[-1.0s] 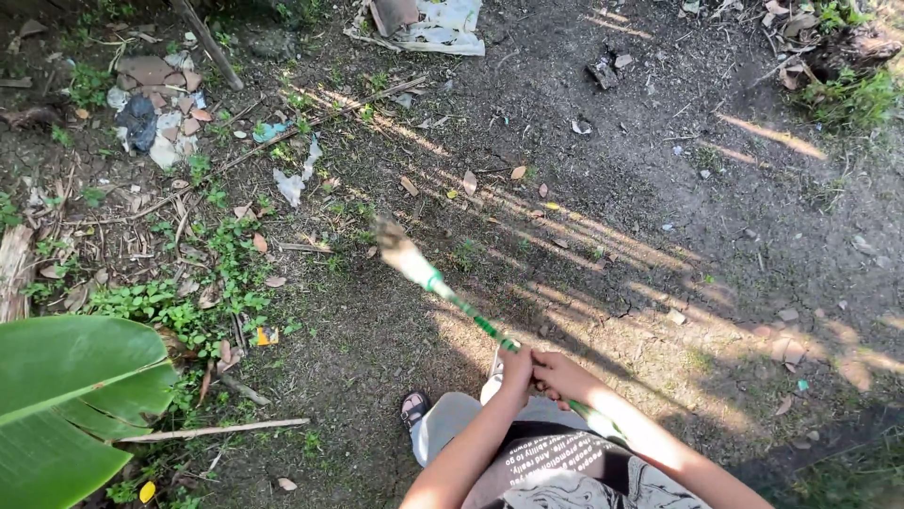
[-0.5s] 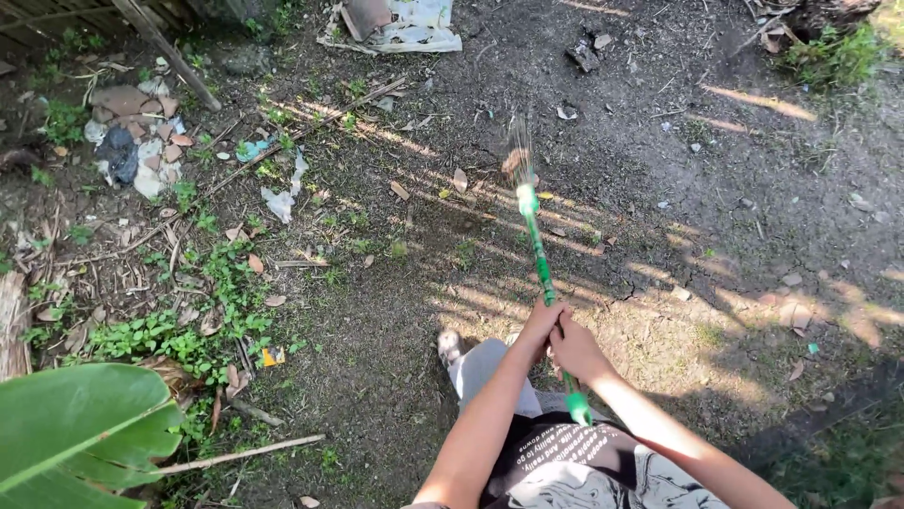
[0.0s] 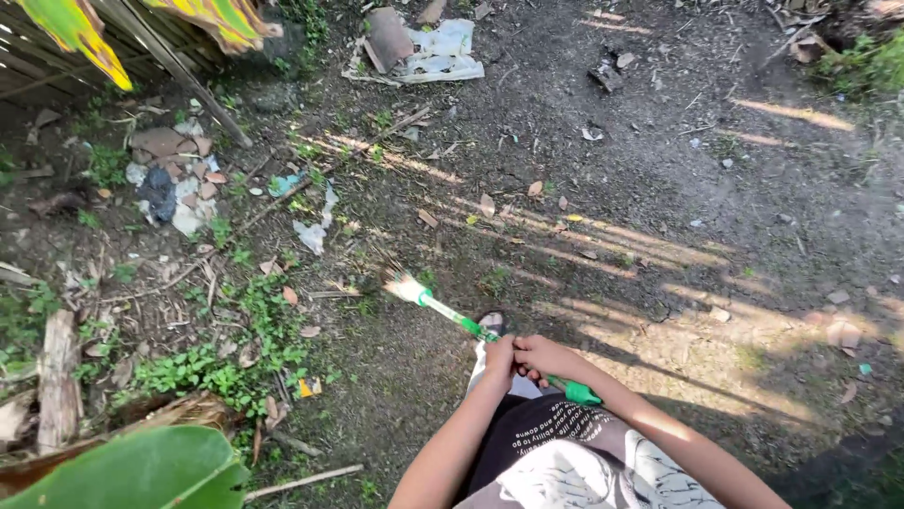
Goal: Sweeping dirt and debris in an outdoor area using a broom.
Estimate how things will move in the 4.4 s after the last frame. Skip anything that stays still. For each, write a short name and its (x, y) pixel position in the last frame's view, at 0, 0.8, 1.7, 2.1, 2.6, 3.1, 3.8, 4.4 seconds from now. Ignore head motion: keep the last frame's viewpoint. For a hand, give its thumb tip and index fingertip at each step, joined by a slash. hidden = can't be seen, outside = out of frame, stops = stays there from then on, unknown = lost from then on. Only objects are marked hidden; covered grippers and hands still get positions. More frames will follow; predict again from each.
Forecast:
green-handled broom: (473, 328) (488, 284) (533, 293) (644, 237) (604, 288) (680, 276) (664, 420) (732, 333)
left hand: (521, 333)/(509, 341) (535, 315)/(515, 318) (575, 317)/(552, 320) (672, 277)/(668, 280) (644, 294)/(627, 303) (721, 313)/(716, 313) (695, 404)/(696, 404) (770, 334)/(748, 348)
right hand: (513, 353)/(512, 359) (527, 335)/(525, 336) (583, 326)/(573, 329) (672, 290)/(667, 293) (673, 303)/(663, 308) (719, 321)/(717, 338) (739, 425)/(744, 427) (861, 365)/(834, 363)

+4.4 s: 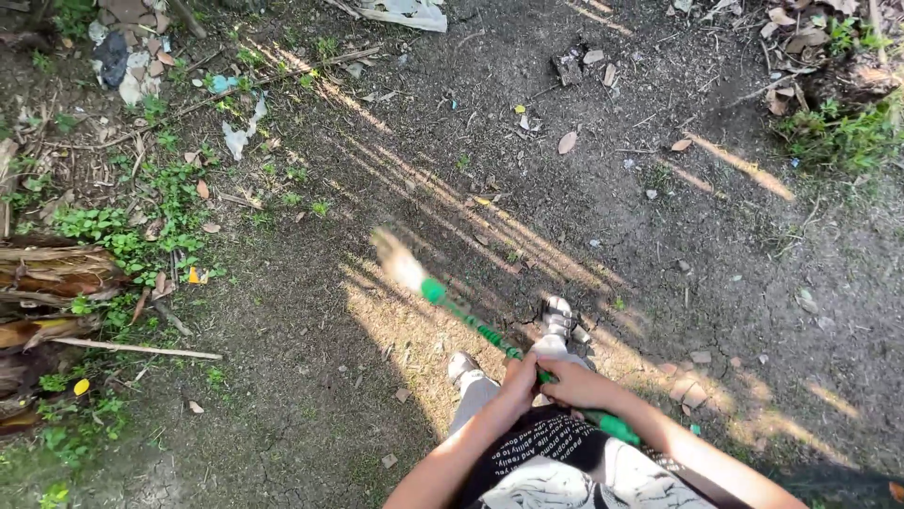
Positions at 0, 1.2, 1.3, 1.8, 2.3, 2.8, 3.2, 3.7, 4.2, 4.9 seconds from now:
green-handled broom: (489, 334) (610, 268) (625, 248) (589, 263) (635, 212) (619, 185) (681, 113) (664, 125) (745, 75) (849, 13)
left hand: (536, 349)/(523, 357) (646, 287)/(648, 295) (660, 278)/(659, 285) (629, 283)/(623, 293) (655, 247)/(645, 251) (651, 214)/(652, 220) (702, 157)/(688, 168) (701, 156)/(691, 168) (783, 101)/(754, 124) (889, 54)/(867, 75)
right hand: (544, 390)/(534, 384) (646, 318)/(641, 315) (652, 308)/(653, 301) (652, 311)/(644, 304) (658, 285)/(659, 265) (659, 220)/(653, 218) (708, 162)/(705, 162) (717, 151)/(705, 156) (841, 88)/(817, 94) outside/(896, 55)

